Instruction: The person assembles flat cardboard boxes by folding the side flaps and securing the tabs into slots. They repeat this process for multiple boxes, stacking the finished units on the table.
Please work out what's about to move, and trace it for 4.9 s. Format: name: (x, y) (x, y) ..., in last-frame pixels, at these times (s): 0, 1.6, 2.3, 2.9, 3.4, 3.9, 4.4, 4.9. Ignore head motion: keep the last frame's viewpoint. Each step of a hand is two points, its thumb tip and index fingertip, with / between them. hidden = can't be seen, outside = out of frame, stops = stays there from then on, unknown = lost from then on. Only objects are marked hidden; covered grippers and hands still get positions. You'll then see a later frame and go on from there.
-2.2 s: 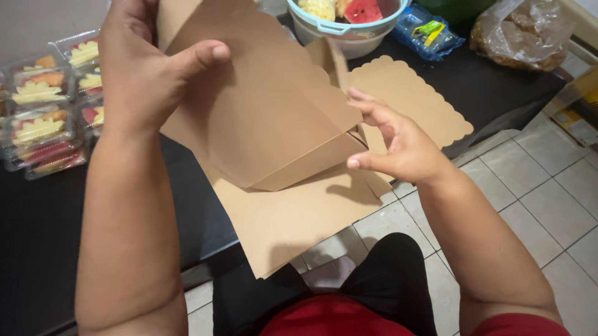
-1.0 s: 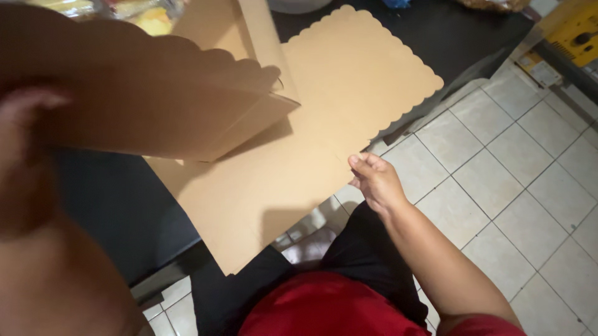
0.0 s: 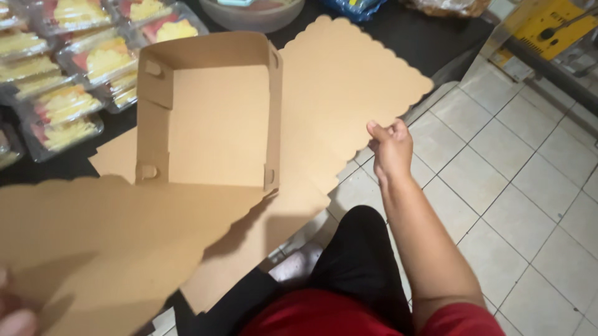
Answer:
folded brown cardboard box with scalloped lid: (178, 182) hidden (116, 190) (124, 192) (133, 175) stops
stack of flat brown cardboard box blanks: (304, 140) (412, 125) (394, 136) (397, 132) (422, 123) (361, 142) (355, 147) (431, 128)
right hand: (371, 124)/(380, 117) (571, 128)/(588, 110) (518, 125)/(509, 105) (469, 144)/(461, 118) (561, 135)/(571, 109) (405, 226)/(388, 205) (388, 236)/(361, 222) (539, 149)/(540, 127)

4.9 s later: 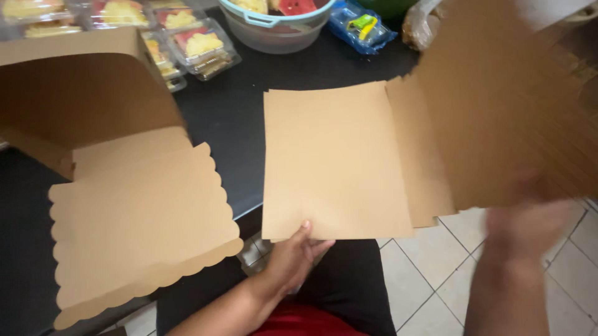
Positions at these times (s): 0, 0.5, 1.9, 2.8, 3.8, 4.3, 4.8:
folded brown cardboard box with scalloped lid: (126, 159) (126, 159) (126, 159) (71, 156) (66, 203) (238, 202) (234, 193)
stack of flat brown cardboard box blanks: (416, 149) (426, 144) (287, 160) (268, 158) (285, 188) stops
left hand: (308, 220)/(317, 210) (383, 252)/(391, 212) (214, 280)/(189, 228) outside outside (97, 141)/(103, 121) (162, 293)/(164, 293)
right hand: (513, 177)/(516, 157) (499, 185)/(488, 169) (390, 126)/(388, 117) (301, 225)/(255, 204) (221, 165)/(200, 129) (287, 150)/(282, 124) (303, 156)/(310, 125)

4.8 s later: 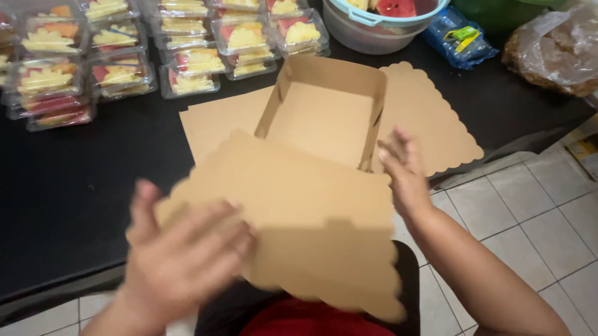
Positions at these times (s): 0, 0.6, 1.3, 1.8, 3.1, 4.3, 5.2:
folded brown cardboard box with scalloped lid: (304, 173) (313, 143) (316, 129) (313, 125) (322, 120) (338, 127) (321, 132)
left hand: (244, 236)/(246, 237) (181, 194)/(195, 177) (248, 222)/(244, 224) (257, 216)/(244, 210) (245, 173)/(217, 142) (236, 149)/(242, 141) (224, 174)/(206, 147)
right hand: (379, 152)/(391, 125) (297, 220)/(292, 215) (282, 204)/(286, 200) (276, 210)/(279, 189) (321, 184)/(302, 180) (284, 138)/(264, 127) (260, 157)/(230, 146)

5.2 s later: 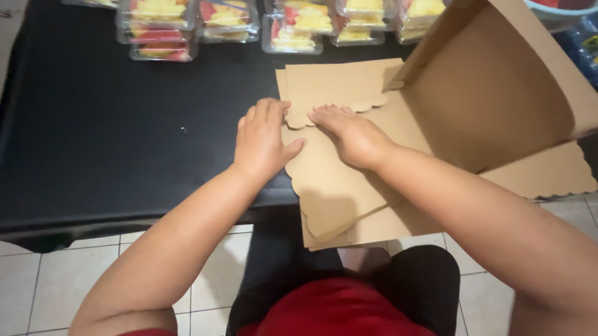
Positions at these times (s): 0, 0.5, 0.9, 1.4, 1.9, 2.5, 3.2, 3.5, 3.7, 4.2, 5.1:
folded brown cardboard box with scalloped lid: (416, 121) (421, 121) (418, 119) (424, 119) (414, 117) (437, 112) (444, 112) (437, 113) (438, 111) (419, 115) (442, 98)
left hand: (300, 143)/(290, 111) (300, 145)/(296, 125) (300, 144)/(288, 121) (296, 119)/(289, 112) (294, 122)/(291, 111) (296, 124)/(293, 118) (297, 119)/(297, 116) (294, 119)/(298, 114) (283, 110)/(296, 110) (279, 113)/(285, 106) (310, 171)/(324, 161)
right hand: (338, 134)/(310, 114) (334, 141)/(303, 118) (360, 133)/(351, 101) (315, 116)/(313, 106) (306, 111)/(305, 109) (313, 122)/(308, 116) (320, 118)/(321, 118) (318, 120)/(320, 117) (318, 116)/(321, 114) (304, 128)/(316, 111) (373, 213)/(370, 201)

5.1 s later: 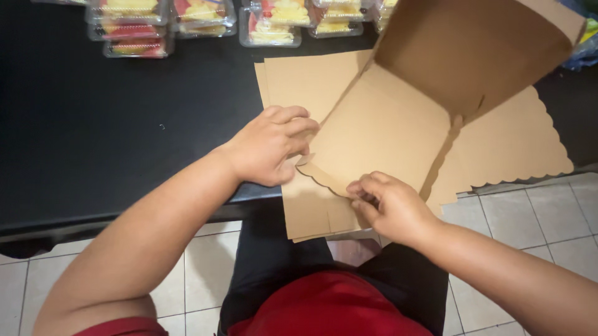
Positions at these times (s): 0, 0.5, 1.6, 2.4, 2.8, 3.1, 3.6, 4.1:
folded brown cardboard box with scalloped lid: (420, 89) (414, 90) (405, 98) (415, 94) (414, 86) stops
left hand: (292, 165)/(305, 154) (313, 170)/(310, 159) (317, 168)/(307, 154) (404, 226)/(402, 220) (412, 218)/(410, 213) (404, 230)/(418, 210) (402, 212)/(393, 204) (392, 204)/(398, 195)
right hand: (355, 205)/(352, 193) (359, 191)/(356, 189) (388, 209)/(397, 189) (415, 208)/(417, 217) (414, 203)/(407, 216) (411, 204)/(404, 219) (401, 208)/(397, 218) (405, 205)/(402, 209)

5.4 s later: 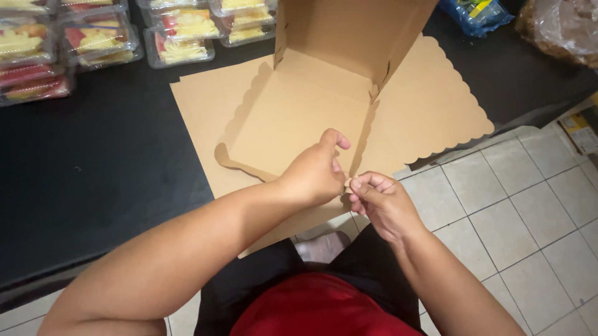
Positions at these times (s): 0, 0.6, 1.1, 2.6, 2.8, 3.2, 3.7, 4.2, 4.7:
folded brown cardboard box with scalloped lid: (322, 77) (319, 72) (322, 70) (338, 83) (333, 82) (335, 83) (322, 75) (317, 74) (316, 75)
left hand: (339, 173)/(343, 144) (350, 171)/(349, 143) (352, 178)/(356, 156) (309, 156)/(318, 126) (279, 190)/(304, 165) (293, 177)/(299, 173) (309, 168)/(314, 161) (306, 173)/(294, 157) (309, 169)/(295, 151)
right hand: (358, 181)/(356, 186) (364, 177)/(361, 181) (371, 177)/(368, 181) (405, 165)/(413, 168) (405, 164)/(412, 166) (412, 161)/(420, 164) (338, 192)/(340, 175) (320, 167)/(328, 171) (323, 164)/(316, 167)

